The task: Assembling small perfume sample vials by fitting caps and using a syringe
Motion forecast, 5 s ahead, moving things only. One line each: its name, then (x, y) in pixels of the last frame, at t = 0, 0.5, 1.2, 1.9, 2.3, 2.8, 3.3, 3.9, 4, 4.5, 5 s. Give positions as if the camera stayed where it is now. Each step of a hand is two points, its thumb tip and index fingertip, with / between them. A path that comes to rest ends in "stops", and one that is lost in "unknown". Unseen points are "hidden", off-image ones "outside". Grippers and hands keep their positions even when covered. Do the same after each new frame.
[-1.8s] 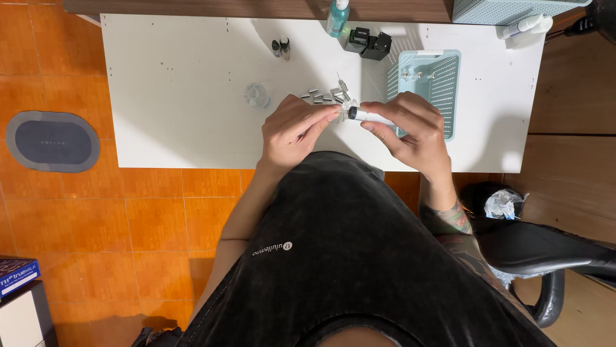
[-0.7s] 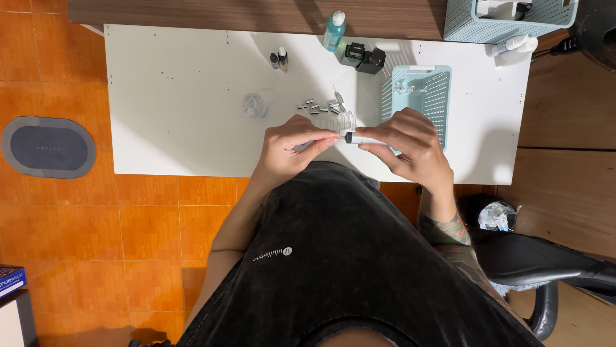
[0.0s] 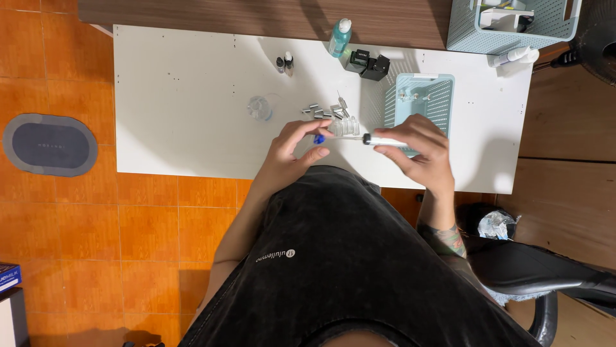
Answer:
clear syringe with tube and blue adapter: (379, 141) (383, 134) (380, 132) (380, 131) (380, 130) (380, 128) (329, 137) (309, 130) (305, 131) (300, 131) (296, 128)
left hand: (329, 149)/(328, 121) (325, 142)/(332, 133) (314, 136)/(320, 116) (311, 140)/(312, 109) (308, 138)/(307, 108) (315, 156)/(307, 143) (322, 134)/(335, 125) (296, 133)/(316, 121) (289, 136)/(316, 124) (285, 131)/(308, 127) (281, 129)/(303, 124)
right hand: (372, 147)/(374, 133) (377, 141)/(379, 126) (374, 139)/(376, 125) (375, 138)/(377, 125) (374, 137)/(377, 124) (372, 134)/(376, 120) (332, 149)/(333, 117) (331, 146)/(333, 150) (325, 149)/(329, 152) (320, 150)/(325, 156) (315, 147)/(321, 155)

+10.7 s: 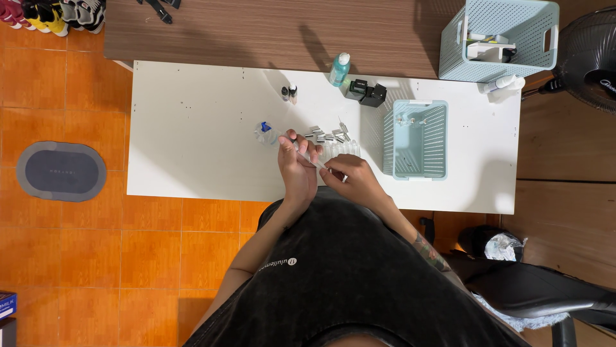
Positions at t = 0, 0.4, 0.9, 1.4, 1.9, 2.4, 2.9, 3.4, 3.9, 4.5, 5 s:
clear syringe with tube and blue adapter: (301, 151) (302, 151) (301, 151) (302, 149) (301, 150) (298, 150) (302, 146) (319, 133) (350, 128) (362, 142) (361, 145)
left hand: (277, 139)/(294, 137) (278, 139)/(293, 138) (278, 139)/(295, 138) (280, 139)/(296, 138) (277, 138)/(294, 137) (275, 137)/(292, 135) (277, 132)/(296, 129) (306, 127)/(317, 122) (333, 143)/(340, 137) (329, 140)/(334, 136) (335, 149)/(338, 144)
right hand: (323, 169)/(329, 176) (324, 170)/(330, 178) (324, 172)/(331, 179) (325, 172)/(332, 179) (326, 173)/(334, 180) (327, 175)/(337, 183) (331, 176)/(340, 183) (368, 154)/(333, 136) (402, 134)/(372, 137) (416, 131)/(384, 142) (407, 127)/(382, 144)

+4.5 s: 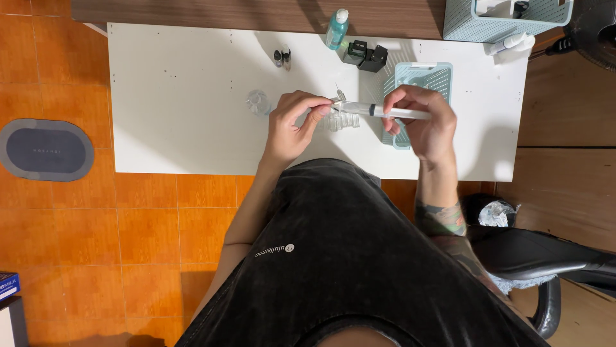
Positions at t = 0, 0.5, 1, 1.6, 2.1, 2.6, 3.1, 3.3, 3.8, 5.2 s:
clear syringe with tube and blue adapter: (362, 109) (361, 112) (364, 115) (361, 110) (360, 99) (360, 102) (357, 105) (355, 108) (352, 98) (302, 116)
left hand: (326, 107)/(331, 103) (332, 118)/(336, 112) (337, 121)/(338, 117) (333, 115)/(335, 110) (327, 107)/(328, 98) (332, 111)/(332, 104) (331, 112)/(330, 106) (328, 112)/(329, 107) (308, 118)/(308, 115) (279, 107)/(300, 106)
right hand: (421, 95)/(385, 108) (412, 90)/(383, 111) (404, 89)/(385, 114) (397, 83)/(381, 110) (408, 88)/(381, 87) (407, 89)/(382, 89) (399, 96)/(379, 95) (396, 102)/(376, 101) (385, 114)/(369, 108) (320, 131)/(332, 148)

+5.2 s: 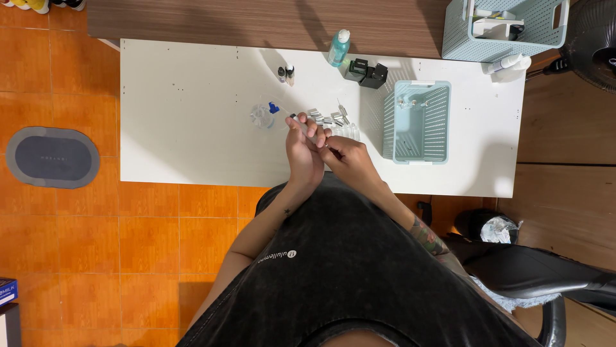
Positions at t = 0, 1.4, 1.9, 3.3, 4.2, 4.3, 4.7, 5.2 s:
clear syringe with tube and blue adapter: (305, 130) (306, 134) (307, 135) (301, 133) (297, 133) (296, 133) (296, 131) (313, 115)
left hand: (283, 121)/(304, 120) (278, 102)/(296, 111) (277, 115)/(298, 118) (279, 115)/(293, 120) (274, 115)/(289, 118) (273, 115)/(288, 118) (273, 113)/(287, 116) (289, 108)/(306, 102)
right hand: (322, 144)/(333, 161) (320, 151)/(323, 153) (322, 151)/(325, 159) (325, 153)/(330, 165) (328, 158)/(333, 169) (327, 158)/(333, 170) (328, 160)/(334, 170) (358, 135)/(351, 152)

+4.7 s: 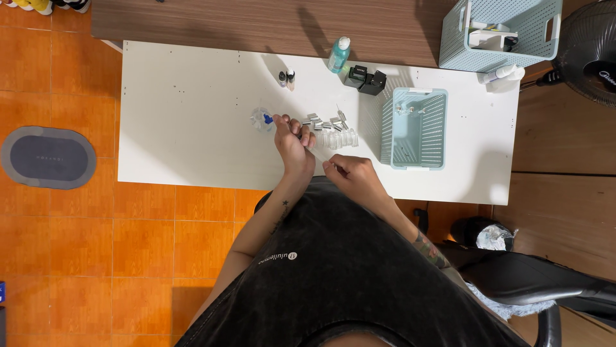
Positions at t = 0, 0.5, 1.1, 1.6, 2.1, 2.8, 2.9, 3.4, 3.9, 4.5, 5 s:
clear syringe with tube and blue adapter: (296, 134) (313, 118) (333, 115) (359, 104) (391, 84) (397, 100) (395, 105) (376, 115) (351, 119) (342, 126) (339, 132)
left hand: (274, 117)/(287, 119) (290, 111)/(306, 106) (317, 118)/(324, 104) (341, 131)/(350, 116) (340, 131)/(340, 109) (333, 137)/(337, 123) (331, 138)/(333, 128) (334, 142)/(336, 125) (344, 131)/(345, 124) (342, 124)/(345, 142) (342, 125)/(340, 143)
right hand: (327, 163)/(333, 173) (357, 139)/(351, 155) (412, 128)/(340, 104) (371, 102)/(362, 100) (419, 76)/(403, 71) (423, 94)/(406, 89) (419, 99)/(404, 95) (404, 108)/(387, 105) (364, 109)/(368, 88) (387, 86)/(374, 74) (375, 83)/(367, 93)

